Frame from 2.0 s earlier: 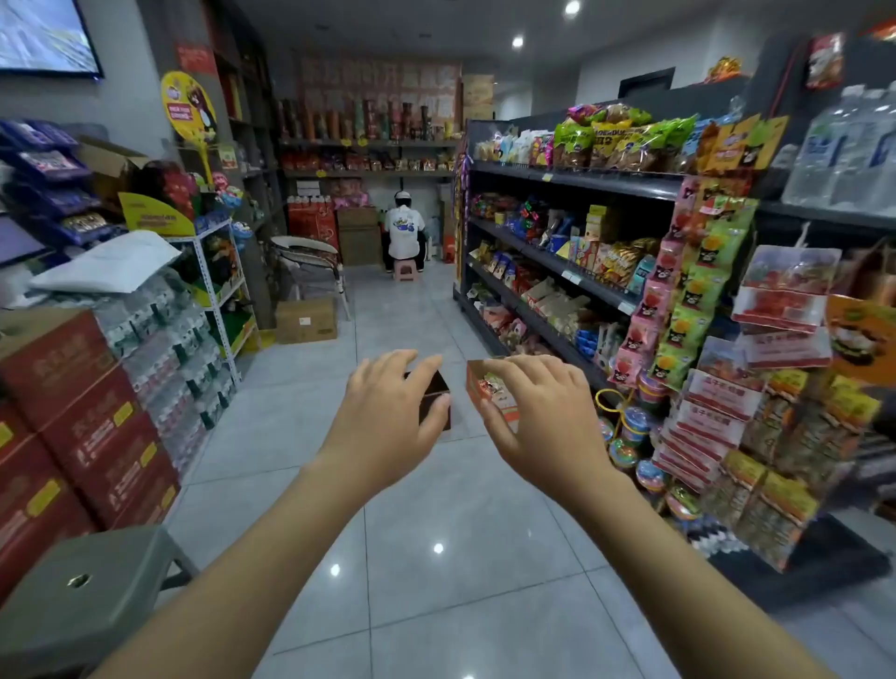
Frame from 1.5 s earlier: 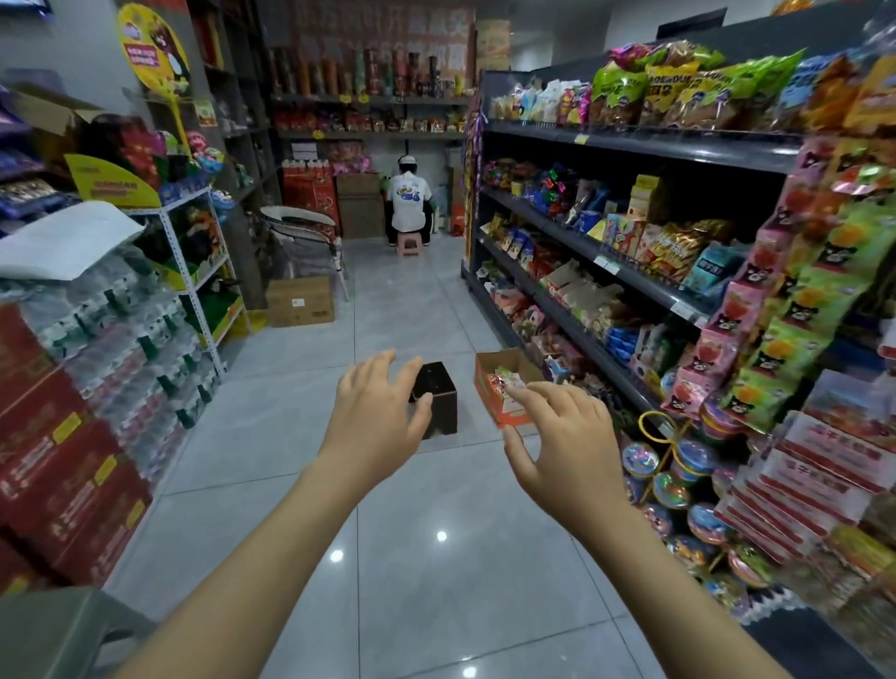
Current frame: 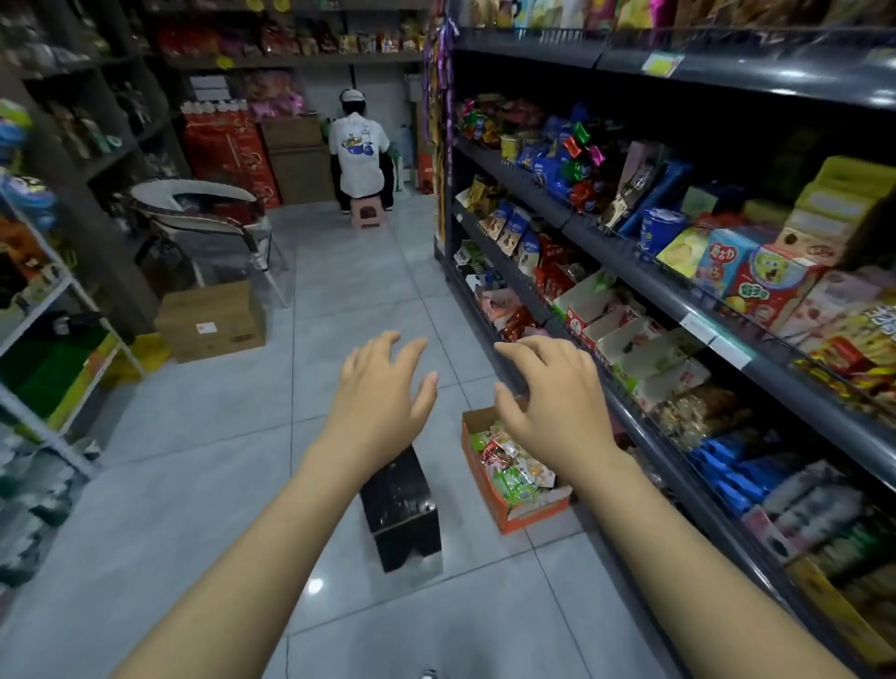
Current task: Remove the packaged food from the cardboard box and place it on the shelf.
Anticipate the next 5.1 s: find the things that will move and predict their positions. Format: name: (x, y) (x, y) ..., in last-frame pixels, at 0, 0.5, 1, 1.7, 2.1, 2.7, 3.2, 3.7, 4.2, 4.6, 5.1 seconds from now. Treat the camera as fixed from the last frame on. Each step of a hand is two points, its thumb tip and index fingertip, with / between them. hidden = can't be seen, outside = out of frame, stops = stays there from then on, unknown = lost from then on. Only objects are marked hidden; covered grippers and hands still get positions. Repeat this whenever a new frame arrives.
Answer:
left hand: (432, 369)/(420, 334) (455, 266)/(452, 249) (493, 213)/(487, 203) (534, 193)/(537, 188) (552, 209)/(557, 217) (568, 291)/(577, 292) (563, 350)/(572, 350) (532, 372)/(542, 369) (519, 414)/(525, 415) (510, 439)/(512, 440) (498, 451)/(497, 451)
right hand: (501, 384)/(501, 348) (501, 287)/(507, 267) (522, 226)/(524, 214) (547, 203)/(553, 195) (557, 224)/(569, 224) (577, 298)/(586, 304) (571, 365)/(581, 365) (533, 380)/(543, 382) (517, 427)/(526, 428) (516, 451)/(522, 454) (505, 458)/(512, 462)

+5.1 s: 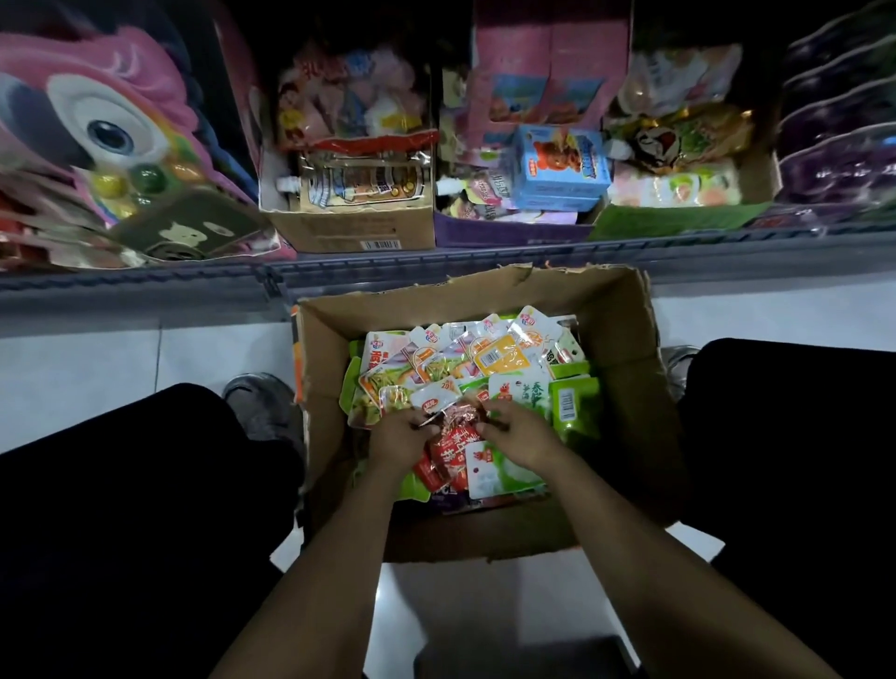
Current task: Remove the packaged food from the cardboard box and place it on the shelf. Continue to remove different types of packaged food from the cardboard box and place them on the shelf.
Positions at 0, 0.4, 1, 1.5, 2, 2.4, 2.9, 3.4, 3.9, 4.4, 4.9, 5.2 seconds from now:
dark red vegetarian steak packet: (452, 445) (447, 396) (451, 279) hidden hidden hidden hidden outside outside outside outside outside
left hand: (435, 428)/(427, 428) (426, 385)/(421, 392) (392, 314)/(381, 287) unknown
right hand: (474, 424)/(475, 401) (477, 392)/(492, 368) (509, 243)/(558, 183) unknown

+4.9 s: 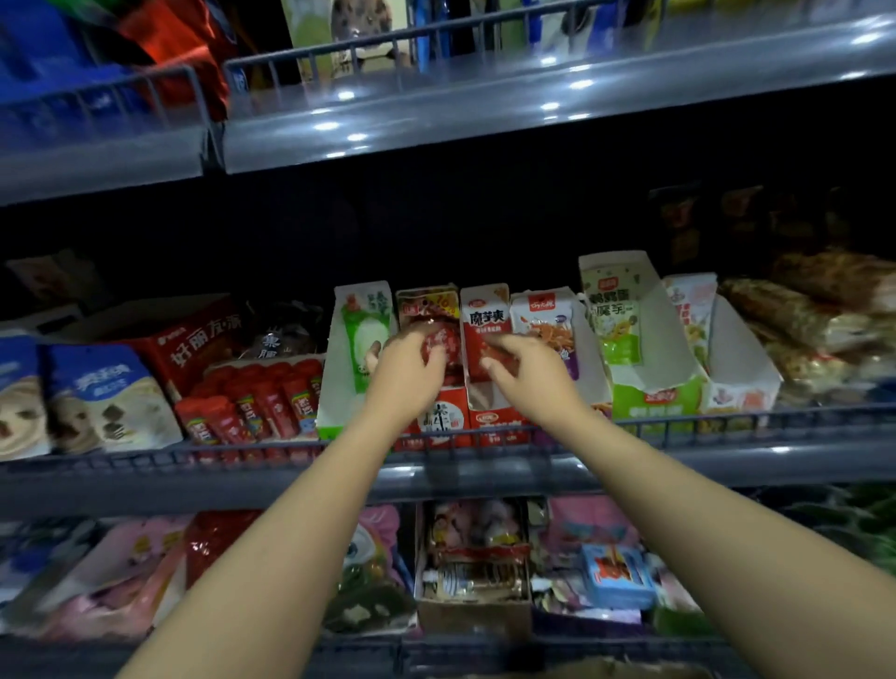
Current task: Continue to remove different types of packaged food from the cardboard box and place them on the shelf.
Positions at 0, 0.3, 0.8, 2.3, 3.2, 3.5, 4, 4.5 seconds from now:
red and white konjac snack packet: outside outside outside outside (561, 502) (541, 384) (494, 316) (490, 336)
left hand: (437, 338)/(438, 321) (495, 458)/(499, 440) outside outside (549, 436)/(544, 427) (496, 421)/(493, 397) (492, 417)/(493, 414) (488, 420)/(492, 414)
right hand: (483, 358)/(484, 331) (546, 473)/(540, 450) outside outside (565, 452)/(569, 458) (550, 345)/(554, 343) (498, 283)/(508, 283) (491, 309)/(496, 285)

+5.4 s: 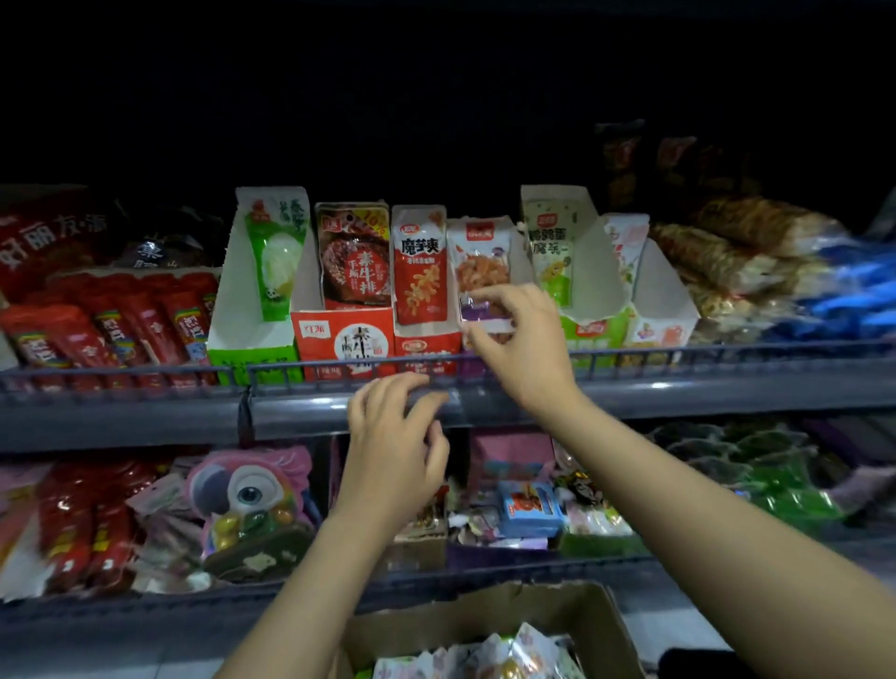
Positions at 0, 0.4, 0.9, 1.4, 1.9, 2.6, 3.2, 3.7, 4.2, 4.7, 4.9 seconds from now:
green bamboo shoot packet: outside outside outside outside outside (465, 533) (341, 385) (278, 229) (254, 234) (270, 257) (275, 256)
left hand: (434, 423)/(440, 399) (460, 557)/(461, 532) (477, 673)/(475, 655) outside (502, 650)/(502, 661) (448, 517)/(450, 505) (323, 347)/(326, 340) (254, 341)/(249, 315) (264, 355)/(253, 304) (270, 367)/(267, 322) (273, 371)/(269, 325)
right hand: (462, 322)/(471, 295) (507, 540)/(508, 521) outside/(524, 667) outside (541, 664)/(551, 670) (486, 464)/(498, 474) (355, 333)/(352, 321) (287, 186)/(294, 177) (254, 190)/(274, 188) (275, 223)/(304, 203) (289, 211)/(311, 202)

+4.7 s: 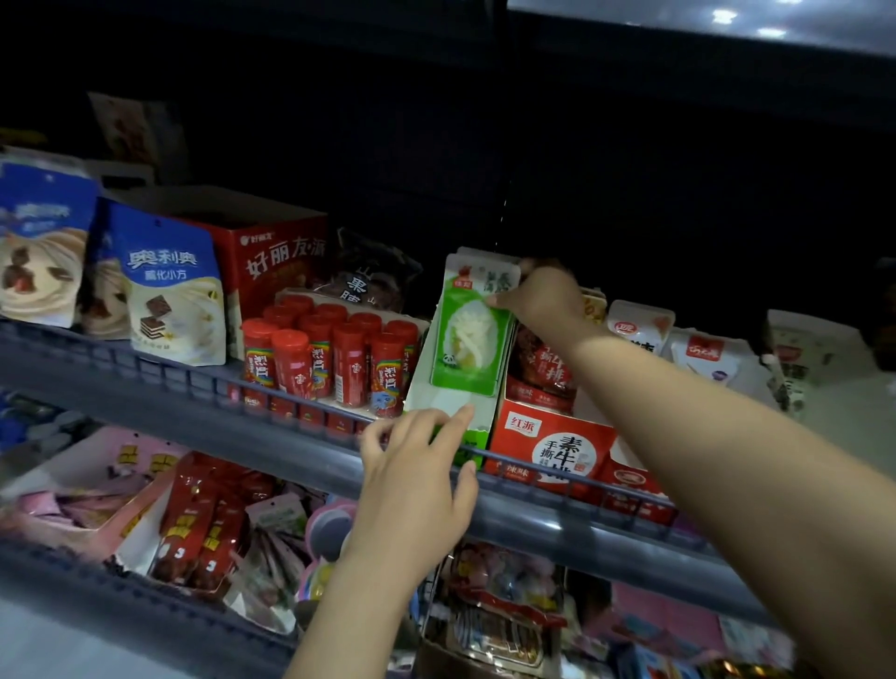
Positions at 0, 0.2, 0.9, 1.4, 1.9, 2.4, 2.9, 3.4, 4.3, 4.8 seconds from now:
green bamboo shoot packet: outside outside outside outside outside outside outside outside outside (605, 430)
left hand: (471, 460)/(475, 405) (471, 465)/(475, 408) (478, 447)/(472, 382) (594, 591)/(592, 516) outside outside outside outside (664, 677)/(662, 631) (546, 447)/(539, 404)
right hand: (487, 292)/(516, 276) (504, 283)/(524, 277) (529, 279)/(533, 272) (632, 491)/(633, 478) outside outside outside outside (753, 677)/(758, 638) (614, 406)/(614, 387)

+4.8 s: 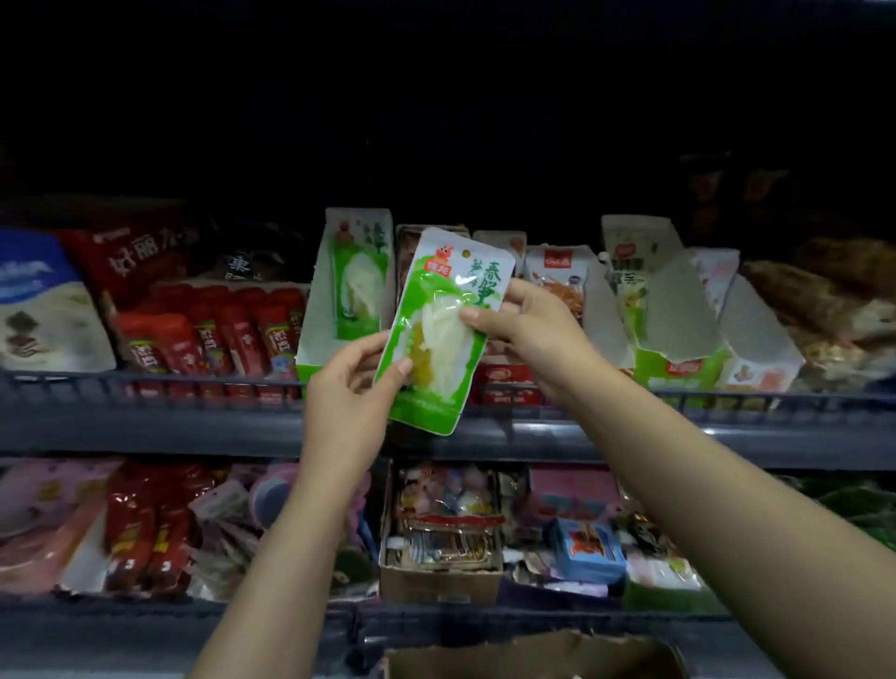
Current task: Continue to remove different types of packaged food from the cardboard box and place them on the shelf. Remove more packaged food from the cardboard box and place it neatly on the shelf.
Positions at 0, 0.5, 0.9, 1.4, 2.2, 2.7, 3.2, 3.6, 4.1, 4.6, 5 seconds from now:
green bamboo shoot packet: (444, 330) (363, 244) (359, 272) (363, 281) stops
green bamboo shoot packet: outside outside outside outside outside outside outside outside outside (568, 565) (457, 367)
left hand: (408, 359)/(396, 325) (349, 363)/(329, 314) (353, 365)/(349, 333) (352, 365)/(344, 335) (515, 512)/(518, 486) outside outside outside outside (524, 527)/(524, 539) (416, 346)/(418, 360)
right hand: (461, 314)/(462, 299) (373, 216)/(383, 205) (357, 250)/(372, 239) (380, 250)/(389, 202) (551, 511)/(552, 480) outside outside outside outside (575, 542)/(588, 562) (479, 347)/(493, 366)

